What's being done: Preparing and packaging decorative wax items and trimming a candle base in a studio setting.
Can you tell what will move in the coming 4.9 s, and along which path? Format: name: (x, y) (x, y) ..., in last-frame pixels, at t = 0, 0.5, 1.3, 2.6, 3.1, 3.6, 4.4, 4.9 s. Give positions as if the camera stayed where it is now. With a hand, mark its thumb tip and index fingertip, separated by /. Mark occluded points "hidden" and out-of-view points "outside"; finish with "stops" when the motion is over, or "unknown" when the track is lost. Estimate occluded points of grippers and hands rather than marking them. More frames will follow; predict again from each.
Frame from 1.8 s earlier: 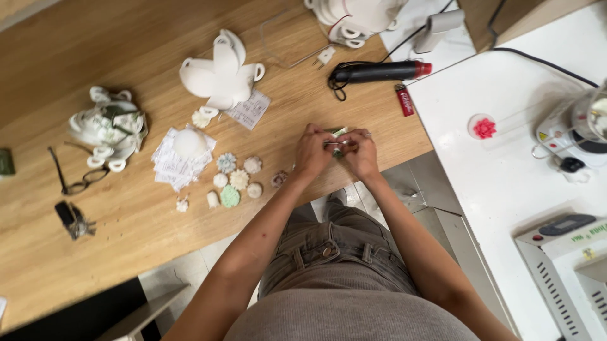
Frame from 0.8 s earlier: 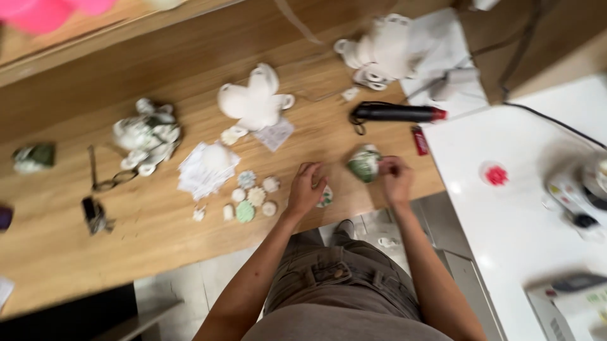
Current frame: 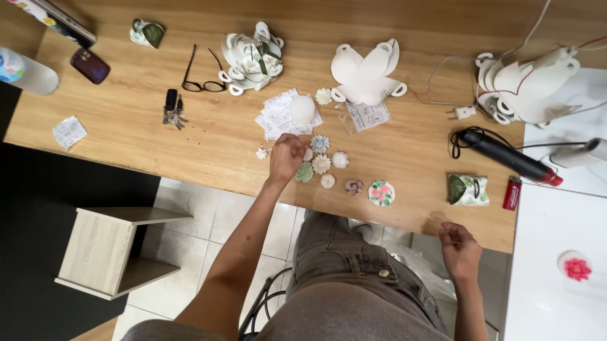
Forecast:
left hand: (301, 148)/(301, 144) (330, 239)/(325, 227) (312, 231)/(305, 228) unknown
right hand: (446, 231)/(447, 226) (421, 254)/(421, 246) (394, 282)/(392, 283) outside outside outside outside outside

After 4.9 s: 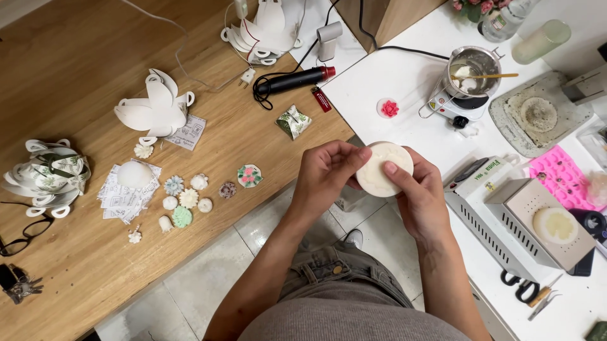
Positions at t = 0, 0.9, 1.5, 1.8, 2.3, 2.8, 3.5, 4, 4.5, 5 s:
round cream wax disc: (384, 169) (388, 176) (396, 172) (394, 175) (384, 172) (420, 184) (454, 199) (430, 181) (417, 170) (417, 156)
wooden-handled awl: (543, 294) (543, 294) (543, 294) (543, 294) (543, 294) (543, 294) (547, 305) (550, 311) (538, 276) (505, 181)
left hand: (364, 153)/(368, 156) (371, 155)/(372, 172) (374, 161)/(377, 174) (372, 163)/(375, 175) (364, 156)/(367, 173) (398, 172)/(404, 172) (424, 191)/(421, 177) (388, 153)/(413, 142) (377, 132)/(427, 136) (374, 115)/(433, 119)
right hand: (388, 165)/(378, 153) (386, 182)/(378, 162) (420, 150)/(390, 154) (419, 151)/(388, 159) (410, 145)/(380, 151) (488, 213)/(469, 202) (525, 300)/(529, 306) (533, 300)/(545, 304) outside/(601, 236) (531, 181)/(504, 182)

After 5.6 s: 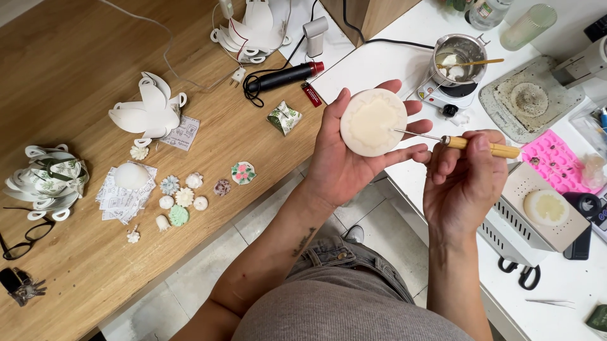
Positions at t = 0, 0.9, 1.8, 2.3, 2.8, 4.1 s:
round cream wax disc: (374, 122) (375, 122) (365, 118) (381, 134) (427, 164) (438, 142)
wooden-handled awl: (462, 143) (455, 141) (447, 144) (513, 171) (469, 221) (449, 193)
metal tweezers: (550, 302) (550, 302) (550, 302) (550, 302) (550, 302) (529, 184)
left hand: (339, 89)/(395, 90) (339, 87)/(399, 89) (328, 91)/(384, 80) (361, 97)/(423, 109) (416, 130)/(459, 150) (416, 110)/(461, 111)
right hand: (486, 137)/(465, 147) (485, 135)/(461, 150) (482, 142)/(454, 151) (532, 189)/(508, 169) (534, 255)/(539, 243) (533, 189)/(529, 178)

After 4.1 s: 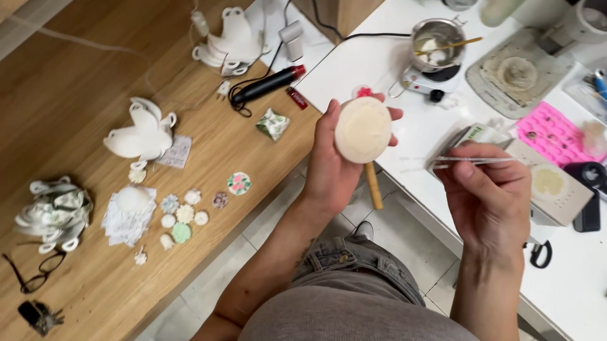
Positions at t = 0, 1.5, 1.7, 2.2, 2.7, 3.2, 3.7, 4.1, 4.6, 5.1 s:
round cream wax disc: (362, 130) (358, 132) (358, 133) (364, 135) (362, 134) (354, 135) (359, 138) (363, 140) (356, 140) (355, 140)
wooden-handled awl: (372, 180) (364, 185) (365, 185) (368, 187) (367, 185) (363, 189) (364, 191) (367, 194) (362, 192) (359, 192)
metal tweezers: (469, 160) (423, 142) (428, 144) (431, 147) (431, 142) (426, 162) (423, 160) (425, 161) (429, 158) (416, 155)
left hand: (332, 101)/(381, 95) (324, 99)/(382, 106) (325, 101)/(383, 105) (332, 102)/(388, 109) (330, 100)/(387, 108) (323, 102)/(382, 107) (328, 103)/(386, 116) (334, 104)/(391, 119) (325, 106)/(384, 116) (323, 110)/(380, 115)
right hand: (461, 165)/(457, 154) (439, 138)/(434, 144) (443, 140)/(438, 145) (443, 143)/(438, 148) (445, 138)/(437, 148) (440, 156)/(444, 149) (430, 157)/(432, 152) (429, 156)/(432, 154) (444, 154)/(435, 152) (430, 149)/(423, 147)

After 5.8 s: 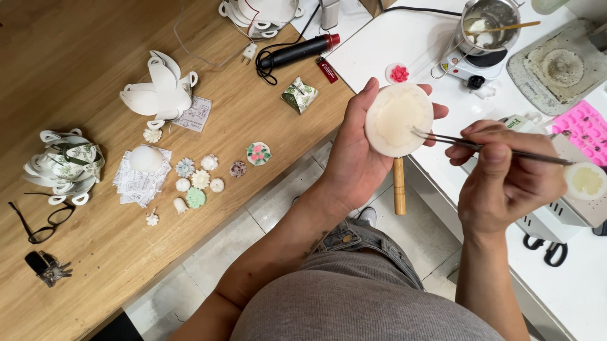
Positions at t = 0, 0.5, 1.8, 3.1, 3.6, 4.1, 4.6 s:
round cream wax disc: (399, 119) (378, 120) (358, 131) hidden (454, 138) stops
wooden-handled awl: (398, 176) (379, 177) (348, 176) hidden (429, 113) stops
metal tweezers: (493, 149) (399, 159) (398, 61) outside outside outside outside
left hand: (367, 81)/(430, 90) (346, 80)/(406, 93) (345, 95)/(381, 117) (492, 113)/(480, 101) (568, 18)/(566, 18) (542, 19)/(536, 22) (545, 16)/(544, 18)
right hand: (501, 149)/(484, 141) (444, 162)/(444, 154) (468, 177)/(463, 167) outside (600, 40)/(588, 34) (577, 57)/(565, 55) (582, 44)/(582, 35)

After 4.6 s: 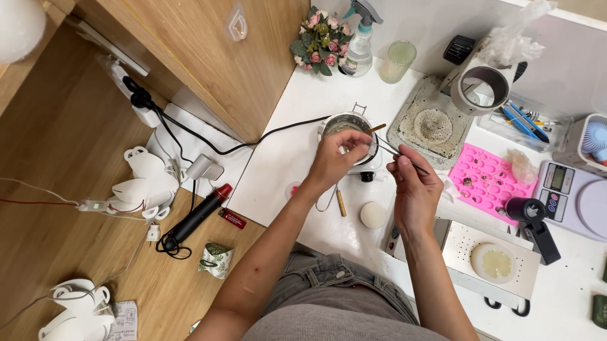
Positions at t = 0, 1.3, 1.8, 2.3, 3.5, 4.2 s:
round cream wax disc: (373, 214) (373, 214) (373, 214) hidden (393, 215) (425, 204)
metal tweezers: (401, 156) hidden (580, 329) (566, 285) (564, 293) (564, 293)
yellow-handled craft tool: hidden hidden hidden hidden (524, 131) outside
left hand: (365, 144)/(368, 141) (348, 142)/(349, 133) (403, 201)/(404, 187) (393, 236)/(413, 202) (385, 195)/(412, 191) (404, 188)/(440, 167)
right hand: (407, 159)/(404, 147) (575, 252)/(579, 244) (571, 324)/(577, 323) (556, 298)/(562, 293) (552, 137)/(551, 133) outside

